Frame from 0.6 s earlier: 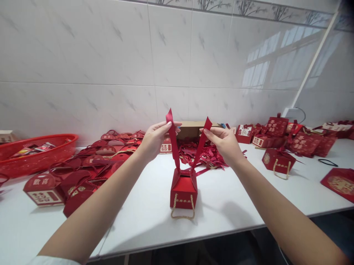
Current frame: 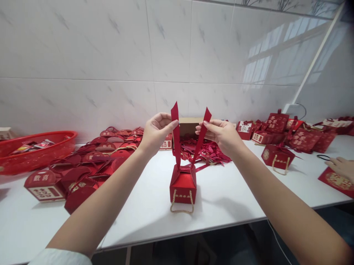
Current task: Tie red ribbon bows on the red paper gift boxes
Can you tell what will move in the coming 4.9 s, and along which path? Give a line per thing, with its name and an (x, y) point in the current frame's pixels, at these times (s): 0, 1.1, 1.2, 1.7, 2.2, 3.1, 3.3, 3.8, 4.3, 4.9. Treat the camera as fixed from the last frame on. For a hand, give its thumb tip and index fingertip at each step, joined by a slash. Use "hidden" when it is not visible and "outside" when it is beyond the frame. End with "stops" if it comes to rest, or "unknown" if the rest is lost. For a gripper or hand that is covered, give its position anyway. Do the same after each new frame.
red satin ribbon: (179, 160) (184, 139) (186, 138) (186, 144) (184, 143) (186, 173) (185, 173) (186, 173) (186, 176) (190, 171)
left hand: (180, 122)/(176, 120) (187, 139)/(186, 128) (186, 141)/(188, 132) (182, 143)/(182, 133) (178, 144)/(176, 118) (152, 174)/(156, 173) (176, 174)/(177, 169) (182, 176)/(175, 176) (175, 174)/(168, 181) (188, 178)/(184, 171)
right hand: (203, 122)/(201, 125) (187, 134)/(183, 140) (191, 135)/(184, 139) (196, 145)/(188, 144) (197, 142)/(189, 140) (220, 171)/(221, 163) (203, 166)/(202, 169) (195, 171)/(201, 180) (198, 175)/(207, 183) (205, 170)/(201, 170)

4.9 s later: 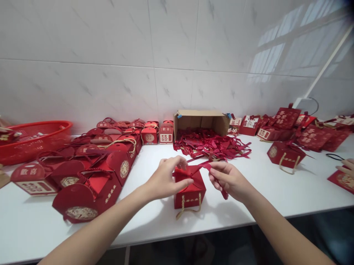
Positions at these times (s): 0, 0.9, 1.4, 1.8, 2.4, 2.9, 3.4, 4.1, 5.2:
red satin ribbon: (194, 170) (195, 169) (193, 170) (193, 170) (189, 170) (187, 166) (188, 167) (190, 167) (188, 173)
left hand: (191, 178)/(187, 170) (190, 162)/(189, 165) (187, 168)/(184, 163) (178, 172)/(171, 175) (188, 161)/(193, 164) (181, 154)/(174, 158) (185, 158)/(184, 159) (189, 171)/(185, 170) (182, 175)/(186, 177)
right hand: (211, 171)/(206, 170) (200, 171)/(196, 165) (192, 171)/(188, 171) (193, 171)/(189, 170) (187, 174)/(184, 178) (186, 170)/(185, 179) (186, 170)/(185, 178) (189, 169)/(194, 165) (193, 175)/(191, 178)

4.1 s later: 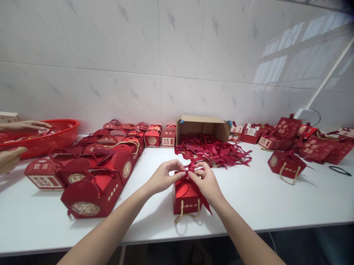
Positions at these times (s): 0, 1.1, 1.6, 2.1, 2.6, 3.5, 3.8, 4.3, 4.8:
red gift box with gold rope handle: (187, 196) (187, 197) (187, 195) (184, 200) stops
red satin ribbon: (190, 170) (187, 176) (188, 173) (189, 178) (189, 181) (184, 185) (184, 184) (185, 184) (187, 183)
left hand: (188, 174)/(185, 173) (182, 177)/(185, 179) (186, 173)/(183, 166) (187, 179)/(187, 179) (185, 183)/(187, 183) (181, 175)/(186, 177) (180, 180)/(184, 182) (187, 182)/(185, 185) (190, 180)/(183, 179)
right hand: (188, 171)/(194, 169) (192, 178)/(190, 180) (190, 177)/(186, 178) (193, 179)/(189, 181) (192, 185)/(193, 174) (195, 190)/(181, 191) stops

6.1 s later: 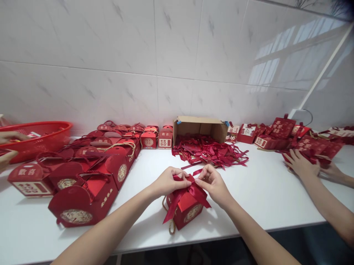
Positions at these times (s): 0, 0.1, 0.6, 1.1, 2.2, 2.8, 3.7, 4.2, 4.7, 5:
red gift box with gold rope handle: (185, 206) (185, 206) (186, 206) (186, 206) (186, 206) (187, 204) (274, 149) stops
red satin ribbon: (191, 183) (192, 183) (193, 185) (191, 184) (194, 185) (276, 142) stops
red gift box with red cord handle: (83, 202) (83, 202) (83, 202) (83, 202) (83, 202) (83, 202) (83, 202) (83, 202) (147, 196) (168, 194)
left hand: (192, 184)/(177, 184) (192, 184)/(176, 184) (192, 185)/(175, 182) (189, 176)/(184, 184) (192, 186)/(177, 186) (183, 166)/(182, 174) (177, 165)/(175, 169) unknown
right hand: (195, 179)/(204, 177) (195, 179)/(204, 177) (198, 177)/(210, 177) (198, 176)/(203, 174) (200, 179)/(202, 185) (206, 195)/(198, 174) (235, 187)/(248, 181) (234, 191)/(242, 183) stops

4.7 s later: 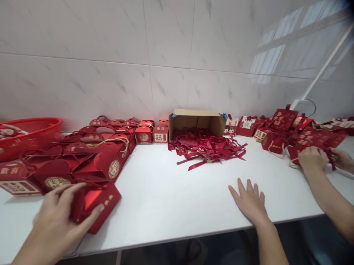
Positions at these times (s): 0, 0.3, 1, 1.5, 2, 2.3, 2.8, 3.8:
red gift box with red cord handle: (130, 194) (159, 191) (169, 170) (175, 169) (174, 166) (176, 165) (175, 164) (178, 158)
red satin ribbon: hidden hidden hidden hidden (190, 133) (195, 122) (221, 121) (190, 163)
right hand: (231, 188)/(239, 180) (230, 187)/(239, 179) (220, 173)/(221, 169) (200, 145)/(200, 144) (192, 131)/(193, 132) (203, 110)/(201, 107) (216, 112)/(221, 123) (173, 145)/(169, 143)

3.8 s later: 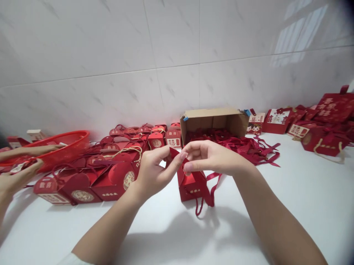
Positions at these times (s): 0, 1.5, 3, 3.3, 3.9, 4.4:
red gift box with red cord handle: (191, 180) (192, 181) (196, 180) (198, 181) stops
red satin ribbon: (208, 190) (218, 182) (218, 166) (215, 179) (217, 178) (211, 172)
left hand: (184, 157)/(178, 166) (194, 169)/(198, 165) (185, 167)/(184, 163) (186, 166)/(186, 163) (184, 164)/(187, 166) (184, 155)/(180, 159)
right hand: (184, 167)/(180, 160) (202, 163)/(211, 165) (218, 138)/(216, 142) (191, 161)/(201, 166) (189, 161)/(194, 166) (191, 156)/(192, 161)

